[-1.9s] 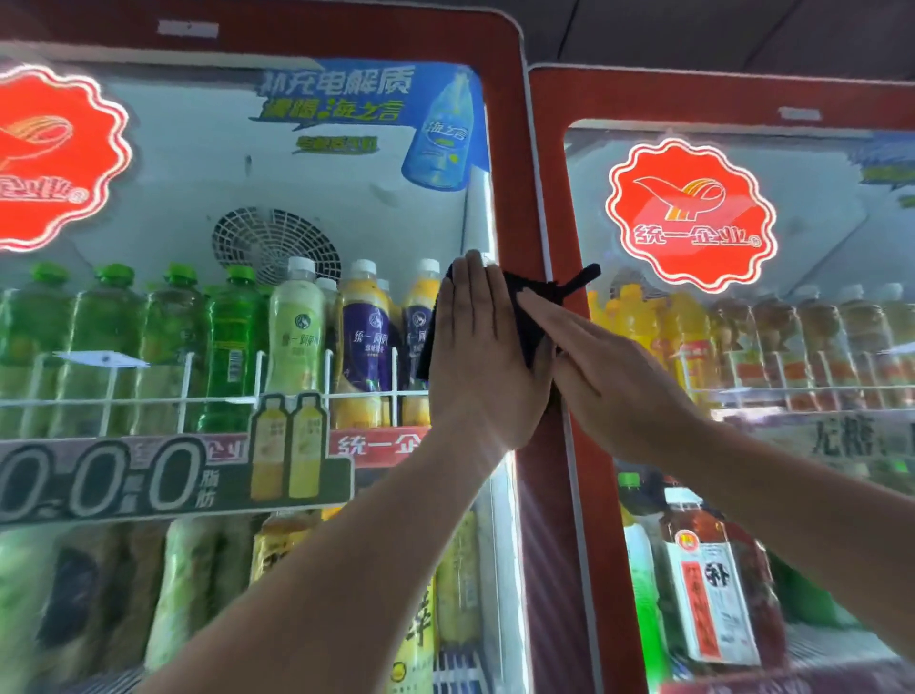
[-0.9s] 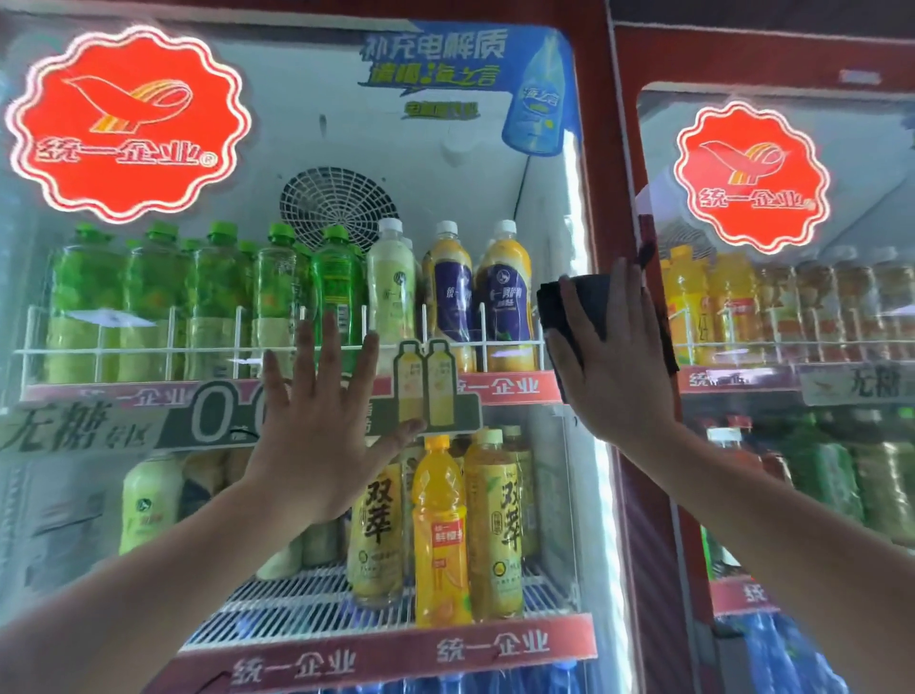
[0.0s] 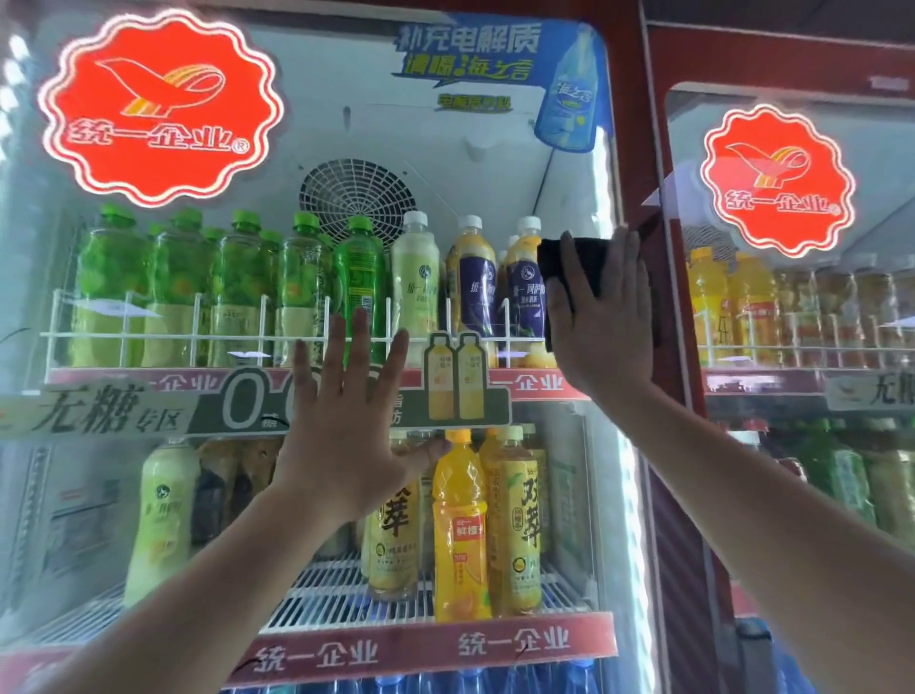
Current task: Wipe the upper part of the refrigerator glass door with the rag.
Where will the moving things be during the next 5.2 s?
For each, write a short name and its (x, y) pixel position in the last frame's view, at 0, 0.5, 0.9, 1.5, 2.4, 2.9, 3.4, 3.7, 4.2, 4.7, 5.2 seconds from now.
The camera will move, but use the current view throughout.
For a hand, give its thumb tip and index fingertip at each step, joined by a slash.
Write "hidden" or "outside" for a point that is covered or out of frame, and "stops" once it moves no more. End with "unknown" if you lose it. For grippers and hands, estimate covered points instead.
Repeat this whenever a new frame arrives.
black rag: (595, 293) (520, 422) (525, 274) (400, 443) (325, 383) (286, 387) (287, 297) (260, 387) (189, 508) (186, 364) (97, 436)
left hand: (452, 436)/(393, 322) (374, 448)/(312, 315) (376, 444)/(313, 314) (274, 461)/(210, 312) (208, 491)/(145, 335) (186, 493)/(136, 347) (166, 489)/(120, 351) (125, 502)/(84, 373) (29, 538)/(41, 389) outside outside
right hand: (555, 283)/(572, 239) (480, 442)/(472, 380) (479, 273)/(497, 228) (356, 473)/(351, 407) (270, 383)/(302, 325) (243, 409)/(228, 354) (226, 292)/(256, 237) (199, 388)/(233, 325) (135, 547)/(137, 474) (133, 359)/(167, 301) (43, 456)/(60, 388)

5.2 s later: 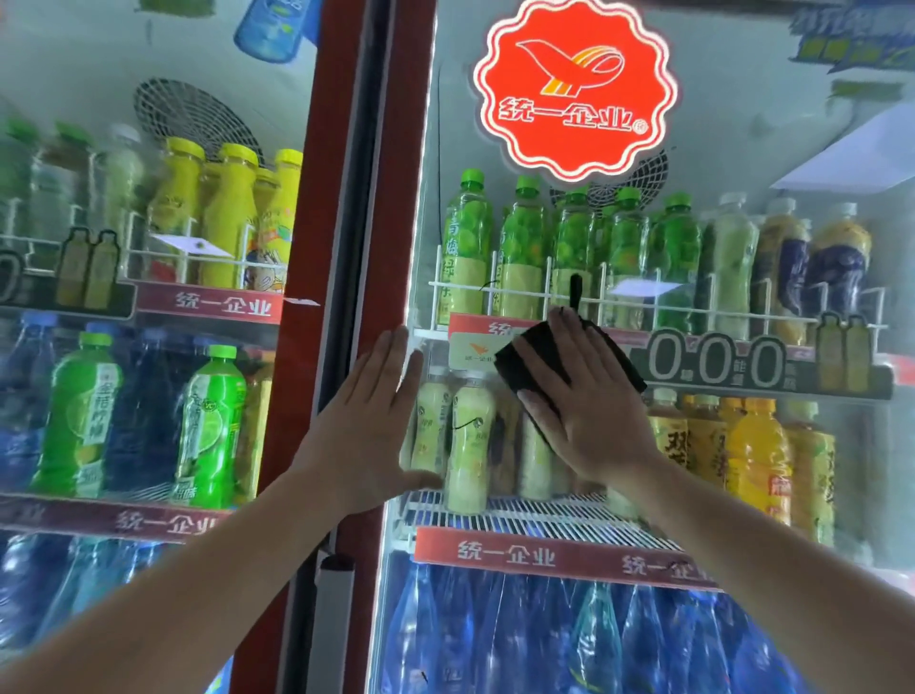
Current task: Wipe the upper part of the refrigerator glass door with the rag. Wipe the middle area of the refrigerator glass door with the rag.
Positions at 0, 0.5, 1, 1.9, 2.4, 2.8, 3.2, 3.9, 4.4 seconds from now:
black rag: (569, 375) (508, 284) (465, 299) (459, 293) (409, 351) (404, 419) (458, 290) (465, 289) (408, 391)
left hand: (454, 472)/(411, 339) (397, 420)/(362, 328) (407, 357)/(386, 283) (500, 282)/(473, 235) (445, 346)/(431, 291) (443, 423)/(433, 363) (500, 299)/(502, 249) (507, 298)/(509, 249) (446, 386)/(419, 329)
right hand: (527, 386)/(522, 333) (461, 278)/(485, 231) (440, 293)/(449, 232) (564, 368)/(548, 307) (552, 427)/(533, 372) (554, 488)/(545, 428) (595, 471)/(590, 412) (589, 458)/(579, 403) (575, 492)/(570, 434)

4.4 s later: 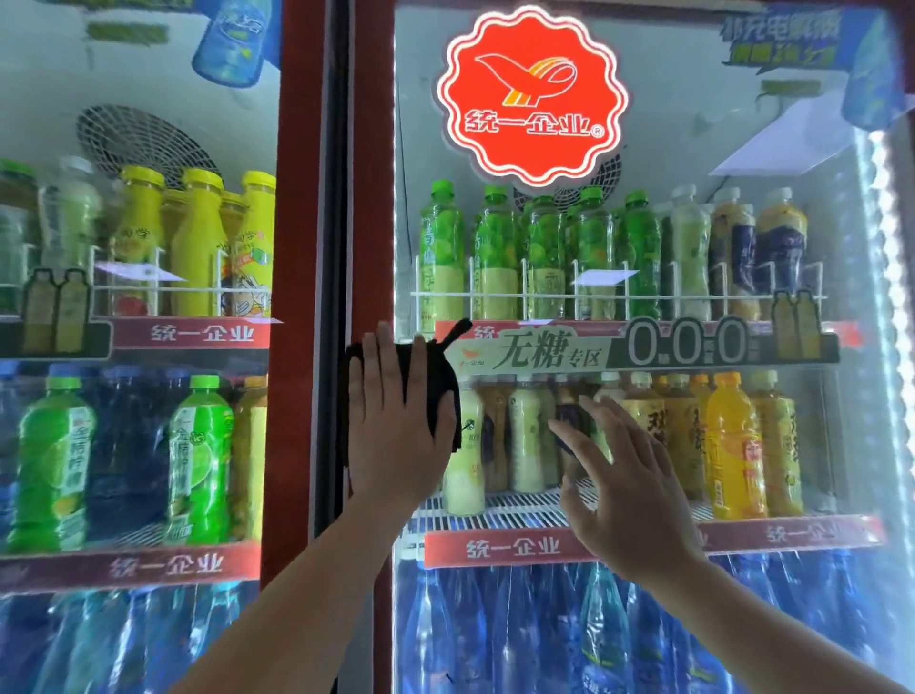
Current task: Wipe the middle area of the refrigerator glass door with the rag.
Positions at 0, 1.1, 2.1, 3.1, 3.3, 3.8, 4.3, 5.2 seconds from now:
black rag: (403, 401) (463, 496) (532, 541) (630, 501) (651, 539) (656, 403) (656, 496) (700, 427)
left hand: (440, 391)/(408, 338) (508, 487)/(479, 435) (567, 543)/(551, 480) (664, 501)/(635, 438) (686, 549)/(669, 481) (699, 404)/(660, 345) (686, 494)/(650, 441) (736, 424)/(694, 373)
right hand: (573, 478)/(562, 425) (578, 497)/(571, 441) (640, 527)/(636, 464) (747, 504)/(743, 446) (745, 503)/(743, 445) (770, 508)/(760, 452) (784, 510)/(773, 457) (836, 509)/(829, 449)

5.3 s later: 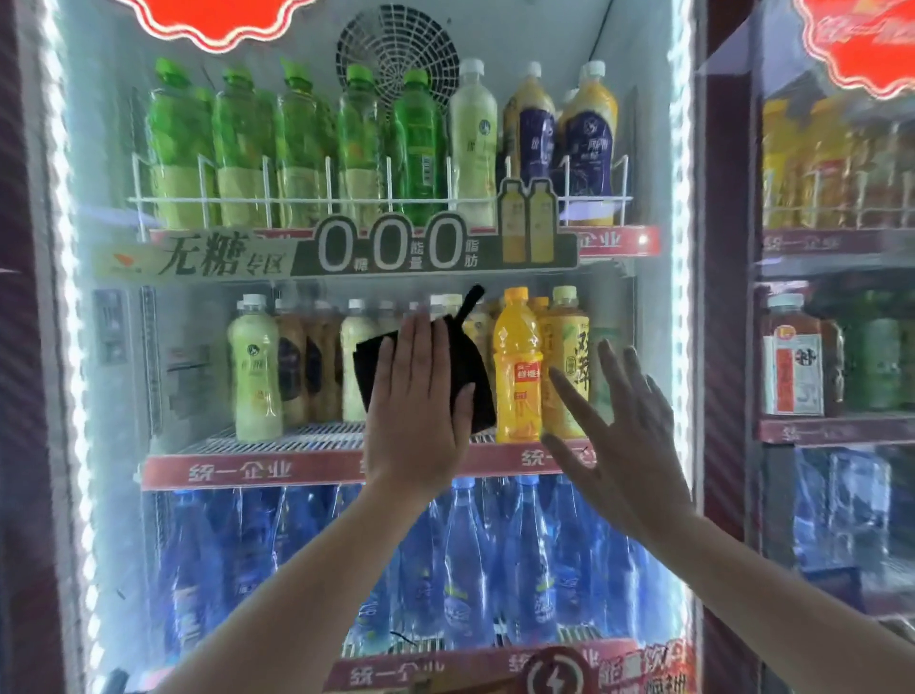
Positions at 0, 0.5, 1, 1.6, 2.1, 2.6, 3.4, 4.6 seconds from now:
black rag: (425, 379) (454, 392) (535, 345) (567, 363) (596, 288) (650, 389) (711, 347) (714, 372)
left hand: (462, 381)/(429, 324) (487, 413)/(493, 341) (576, 345)/(530, 289) (607, 383)/(596, 313) (641, 290)/(599, 230) (684, 417)/(696, 346) (762, 361)/(742, 288) (579, 490)/(522, 430)
right hand: (550, 430)/(561, 366) (587, 445)/(581, 379) (656, 418)/(658, 362) (676, 430)/(665, 373) (719, 394)/(731, 337) (762, 398)/(767, 339) (792, 428)/(802, 368) (675, 373)/(694, 322)

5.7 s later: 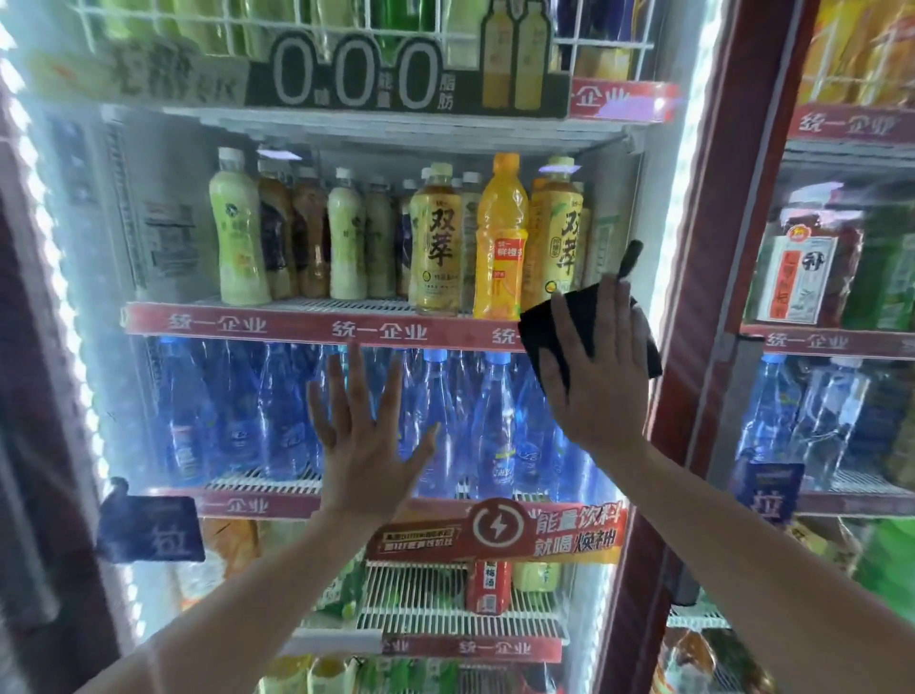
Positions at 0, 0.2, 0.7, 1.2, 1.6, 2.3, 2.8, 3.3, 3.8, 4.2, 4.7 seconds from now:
black rag: (589, 341) (555, 385) (514, 389) (457, 378) (397, 455) (344, 417) (305, 352) (235, 381) (216, 436) (143, 291) (137, 301)
left hand: (432, 419)/(387, 354) (408, 417)/(342, 352) (408, 416)/(343, 354) (324, 414)/(273, 357) (299, 418)/(250, 363) (224, 430)/(189, 370) (213, 436)/(186, 375) (145, 449)/(88, 385) (151, 466)/(83, 409) (121, 469)/(51, 404) (136, 355)/(103, 291)
right hand: (549, 338)/(565, 287) (518, 380)/(533, 334) (482, 398)/(468, 350) (423, 370)/(448, 322) (369, 470)/(354, 422) (313, 417)/(327, 368) (280, 365)/(260, 318) (207, 380)/(221, 328) (188, 454)/(169, 410) (114, 302)/(92, 252) (145, 308)/(158, 287)

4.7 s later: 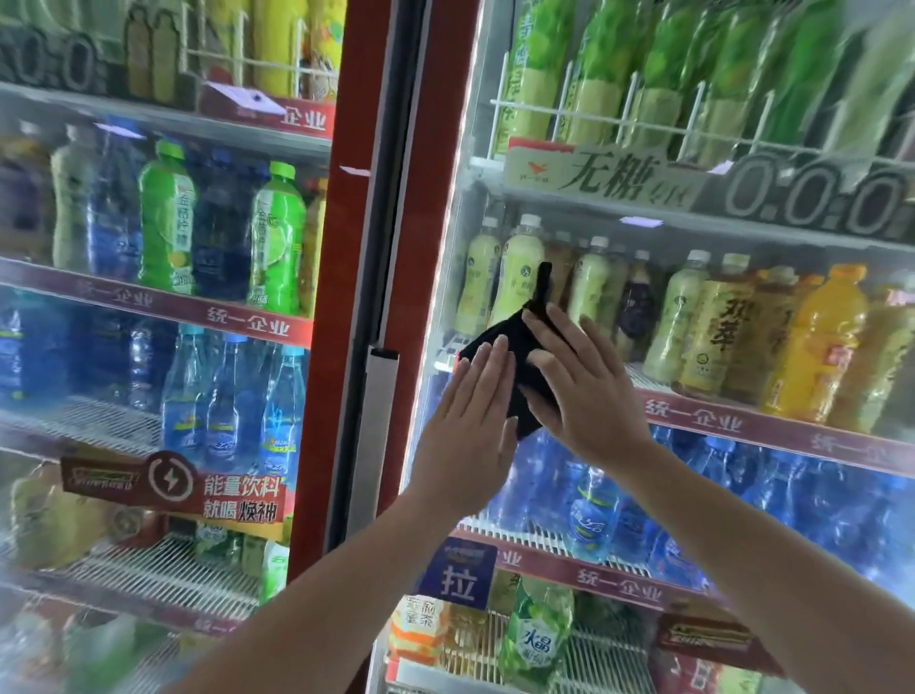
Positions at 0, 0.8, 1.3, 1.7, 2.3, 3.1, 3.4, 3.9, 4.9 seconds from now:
black rag: (522, 365) (508, 367) (450, 436) (426, 532) (425, 573) (502, 561) (497, 614) (571, 502) (651, 506)
left hand: (510, 413)/(501, 353) (532, 371)/(522, 322) (477, 438)/(452, 392) (449, 532)/(424, 488) (454, 581)/(440, 532) (529, 587)/(541, 540) (509, 635)/(550, 608) (604, 521)/(608, 469) (683, 526)/(698, 475)
right hand: (528, 372)/(535, 354) (575, 457)/(567, 430) (525, 516)/(514, 486) (526, 566)/(514, 524) (537, 671)/(531, 603) (562, 630)/(590, 574) (571, 637)/(588, 577) (644, 640)/(674, 578) (684, 655)/(704, 583)

